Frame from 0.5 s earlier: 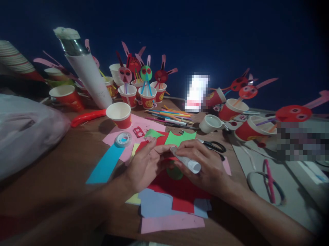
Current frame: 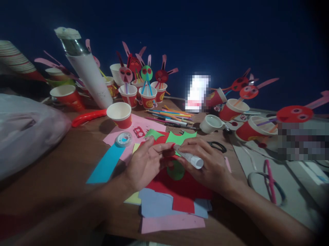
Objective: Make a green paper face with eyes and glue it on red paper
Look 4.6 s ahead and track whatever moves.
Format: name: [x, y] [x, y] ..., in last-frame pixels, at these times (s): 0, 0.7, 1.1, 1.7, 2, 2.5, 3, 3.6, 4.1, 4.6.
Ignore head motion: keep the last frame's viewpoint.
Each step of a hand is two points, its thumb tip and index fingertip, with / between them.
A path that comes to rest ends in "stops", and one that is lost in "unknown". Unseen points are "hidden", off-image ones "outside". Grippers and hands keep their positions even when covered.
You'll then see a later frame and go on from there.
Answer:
white glue stick: [190, 158] [189, 161] [188, 160] [191, 158] [188, 161] [191, 158] [191, 154] [199, 140] [178, 144] [167, 143]
left hand: [155, 137]/[174, 145] [158, 138]/[180, 147] [154, 136]/[175, 144] [157, 139]/[179, 148] [158, 140]/[179, 146] [167, 147]/[173, 145] [170, 148]/[171, 146] [166, 147]/[164, 149] [176, 155]/[174, 158] [171, 150]/[171, 155]
right hand: [181, 159]/[179, 152] [180, 162]/[176, 153] [180, 161]/[177, 154] [181, 159]/[179, 152] [179, 163]/[177, 155] [182, 160]/[180, 153] [183, 157]/[181, 151] [197, 137]/[192, 137] [180, 149]/[176, 140] [184, 143]/[169, 155]

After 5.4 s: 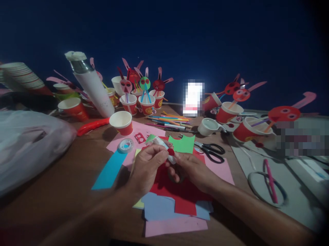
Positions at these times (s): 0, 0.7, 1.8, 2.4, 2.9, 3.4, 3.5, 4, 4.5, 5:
white glue stick: [164, 148] [165, 149] [163, 150] [162, 150] [163, 150] [166, 149] [166, 148] [168, 153] [170, 157] [164, 148]
small red paper circle: [171, 152] [169, 151] [167, 150] [166, 149] [167, 150] [171, 154] [177, 161] [178, 169] [179, 178] [173, 167]
clear glue stick cap: [152, 144] [152, 144] [152, 144] [152, 144] [152, 144] [152, 144] [152, 144] [152, 144] [146, 141] [165, 133]
left hand: [169, 153]/[168, 158] [167, 152]/[166, 156] [165, 151]/[165, 154] [163, 150]/[163, 152] [163, 150]/[163, 153] [168, 155]/[168, 158] [173, 160]/[171, 162] [177, 169]/[176, 172] [177, 177]/[176, 181] [170, 166]/[169, 170]
right hand: [174, 152]/[170, 169] [170, 161]/[172, 165] [170, 157]/[170, 172] [169, 156]/[172, 172] [170, 155]/[171, 170] [166, 163]/[169, 163] [165, 165]/[169, 161] [181, 141]/[181, 145] [148, 145]/[147, 139] [165, 138]/[163, 130]

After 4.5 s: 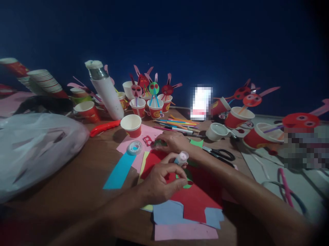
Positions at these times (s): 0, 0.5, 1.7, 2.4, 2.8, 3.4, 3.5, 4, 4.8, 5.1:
white glue stick: [180, 161] [174, 152] [175, 153] [171, 130] [158, 128] [158, 127] stops
small red paper circle: [190, 182] [184, 171] [179, 173] [173, 159] [178, 166] [179, 173] [179, 187] [173, 207] [174, 212] [176, 216]
clear glue stick cap: [156, 144] [175, 137] [182, 151] [177, 125] [168, 123] [159, 121] stops
left hand: [188, 181]/[187, 185] [180, 170]/[180, 174] [176, 171]/[175, 175] [174, 157]/[171, 161] [176, 166]/[175, 169] [179, 172]/[177, 174] [180, 185]/[177, 186] [174, 205]/[174, 204] [170, 209]/[174, 207] [174, 214]/[176, 210]
right hand: [157, 148]/[156, 142] [174, 141]/[172, 134] [182, 154]/[177, 151] [178, 123]/[174, 119] [156, 123]/[152, 122] [158, 126]/[151, 120] [158, 134]/[148, 132] [150, 148]/[147, 147] [149, 142]/[151, 144] [153, 137]/[156, 139]

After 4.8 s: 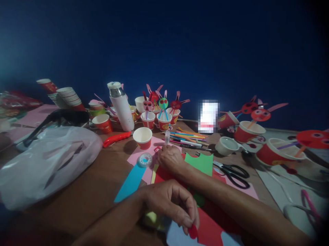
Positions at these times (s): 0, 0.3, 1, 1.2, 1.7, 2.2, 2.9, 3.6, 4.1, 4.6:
small red paper circle: [193, 231] [195, 236] outside [104, 219] [185, 165] [191, 175] hidden hidden hidden hidden
red paper scrap with holes: [157, 149] [158, 151] [166, 146] hidden hidden hidden hidden hidden hidden hidden
left hand: [190, 228]/[191, 227] [194, 233]/[193, 230] outside/[183, 239] [112, 211]/[114, 208] [185, 165]/[181, 168] [191, 172]/[187, 177] [214, 242]/[205, 211] [197, 207]/[203, 209] stops
right hand: [159, 155]/[161, 156] [164, 150]/[165, 151] [171, 147]/[171, 153] [165, 195]/[166, 206] [195, 171]/[194, 178] [195, 172]/[196, 177] [209, 189]/[205, 190] [207, 190]/[203, 188] [207, 191]/[201, 189] [207, 195]/[202, 191]

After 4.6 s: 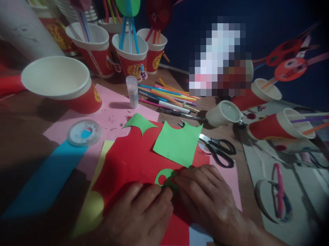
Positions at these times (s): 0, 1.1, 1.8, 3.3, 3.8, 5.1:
left hand: [165, 212]/[171, 206] [180, 245]/[174, 206] [181, 244]/[173, 208] outside/[176, 205] stops

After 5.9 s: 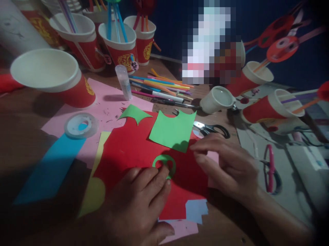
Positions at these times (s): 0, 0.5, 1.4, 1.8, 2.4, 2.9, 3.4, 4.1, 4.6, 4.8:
left hand: [175, 222]/[171, 186] [175, 224]/[171, 190] [177, 226]/[172, 186] [177, 228]/[172, 189] [175, 232]/[170, 191] [176, 230]/[169, 192] [174, 231]/[171, 190] [171, 229]/[170, 191] [170, 225]/[174, 194] [146, 205]/[169, 188]
right hand: [195, 155]/[189, 151] [184, 173]/[180, 174] [187, 176]/[179, 177] [185, 178]/[176, 179] [183, 181]/[174, 178] [181, 183]/[174, 184] [192, 181]/[182, 182] [189, 165]/[180, 159] [189, 164]/[180, 159] [192, 163]/[182, 158]

